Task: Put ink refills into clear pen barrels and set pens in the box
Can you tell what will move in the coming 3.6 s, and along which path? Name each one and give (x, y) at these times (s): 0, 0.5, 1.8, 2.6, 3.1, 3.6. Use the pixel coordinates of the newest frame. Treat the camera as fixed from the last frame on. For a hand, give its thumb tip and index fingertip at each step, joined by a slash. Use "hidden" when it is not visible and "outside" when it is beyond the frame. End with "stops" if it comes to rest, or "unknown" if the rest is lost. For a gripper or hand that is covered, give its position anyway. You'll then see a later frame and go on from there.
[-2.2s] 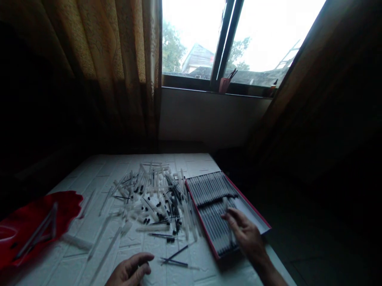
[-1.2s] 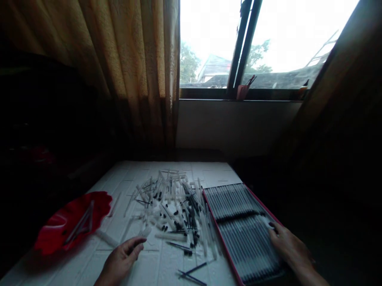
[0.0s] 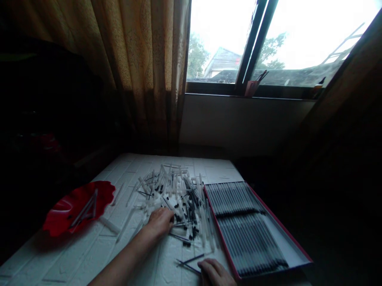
clear pen barrel: (172, 226) hidden (188, 239) (182, 251) (166, 252) (166, 250)
black ink refill: hidden (173, 234) (213, 246) (195, 254) hidden hidden
left hand: (171, 223)/(174, 223) (157, 238)/(162, 240) (183, 241)/(190, 237) (181, 256)/(187, 252) (167, 259)/(169, 251) (166, 259)/(170, 249)

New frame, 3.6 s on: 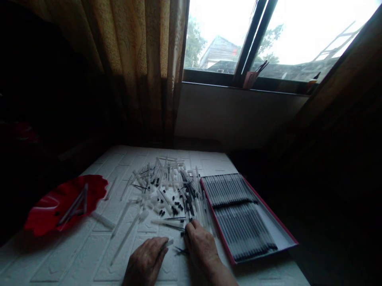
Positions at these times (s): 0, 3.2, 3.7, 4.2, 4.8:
clear pen barrel: (166, 245) (180, 247) (183, 249) (188, 236) (191, 234)
right hand: (193, 234)/(187, 235) (185, 246)/(184, 249) (195, 246)/(191, 251) (196, 245)/(192, 245) (199, 245)/(193, 237)

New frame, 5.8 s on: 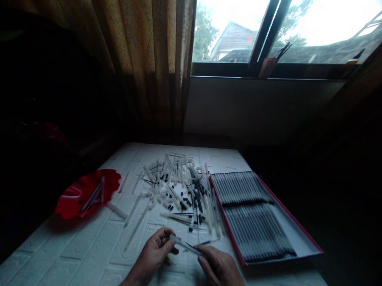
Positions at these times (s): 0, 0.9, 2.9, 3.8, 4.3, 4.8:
clear pen barrel: (190, 247) (183, 257) (289, 232) (286, 228) stops
clear pen barrel: hidden hidden hidden (168, 188) (173, 197) (182, 231)
clear pen cap: (175, 239) (171, 256) hidden hidden hidden hidden
left hand: (177, 239)/(175, 237) (171, 264)/(175, 268) (170, 245)/(172, 246) (174, 200)/(177, 202) (180, 215)/(186, 213) (181, 223)/(183, 223)
right hand: (201, 259)/(194, 253) (197, 263)/(197, 272) (290, 228)/(283, 225) (217, 243)/(210, 237) (207, 245)/(200, 237) (188, 252)/(183, 244)

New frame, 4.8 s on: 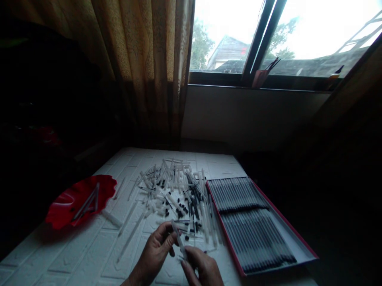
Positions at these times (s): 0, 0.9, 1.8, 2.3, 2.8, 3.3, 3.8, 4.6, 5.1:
clear pen barrel: (178, 240) (193, 246) (192, 238) (190, 240) (205, 240) (201, 243) (194, 241) (188, 239) (186, 246)
black ink refill: (181, 221) (181, 221) (165, 219) (168, 223) hidden hidden hidden hidden hidden
small pen tip: hidden hidden hidden hidden hidden hidden (151, 194) (168, 225) (166, 235)
left hand: (178, 232)/(180, 231) (176, 222)/(179, 222) (168, 215)/(165, 212) (170, 222)/(169, 220) (162, 219)/(162, 213) (171, 214)/(170, 211) (152, 201)/(152, 197) (166, 228)/(165, 222) (165, 236)/(166, 232)
right hand: (184, 262)/(179, 254) (212, 243)/(207, 240) (207, 250)/(203, 243) (203, 251)/(199, 244) (212, 250)/(210, 245) (210, 253)/(205, 245) (206, 253)/(202, 245) (203, 252)/(198, 244) (199, 256)/(195, 247)

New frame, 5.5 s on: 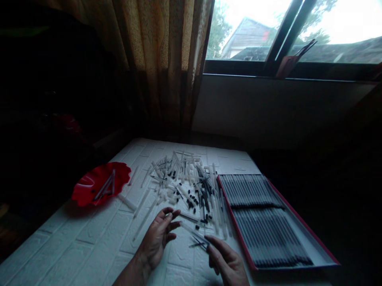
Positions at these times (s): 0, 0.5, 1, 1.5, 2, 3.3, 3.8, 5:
small pen tip: (172, 214) (183, 217) (184, 221) (182, 224) (181, 225) hidden hidden hidden
left hand: (174, 213)/(172, 210) (180, 217)/(179, 211) (182, 221)/(182, 216) (181, 224)/(182, 218) (181, 225)/(181, 220) (180, 226)/(180, 223) stops

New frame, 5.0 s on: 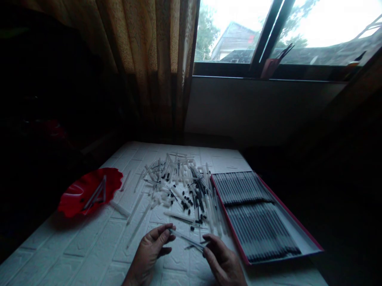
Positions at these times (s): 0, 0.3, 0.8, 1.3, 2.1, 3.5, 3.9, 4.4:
clear pen barrel: (188, 239) (189, 238) (189, 238) (199, 238) (203, 240) (187, 257) (186, 259) (182, 248)
clear pen cap: hidden hidden hidden hidden hidden (179, 255) (181, 257) (178, 245)
left hand: (171, 230)/(172, 227) (171, 230)/(172, 228) (170, 231)/(172, 228) (179, 239)/(180, 236) (163, 205)/(168, 203) (184, 258)/(183, 257) (183, 259)/(183, 259) (181, 242)/(177, 245)
right hand: (206, 248)/(203, 241) (207, 243)/(204, 252) (206, 246)/(204, 245) (211, 240)/(206, 234) (207, 247)/(200, 235) (195, 267)/(188, 260) (195, 266)/(195, 273) (188, 253)/(187, 258)

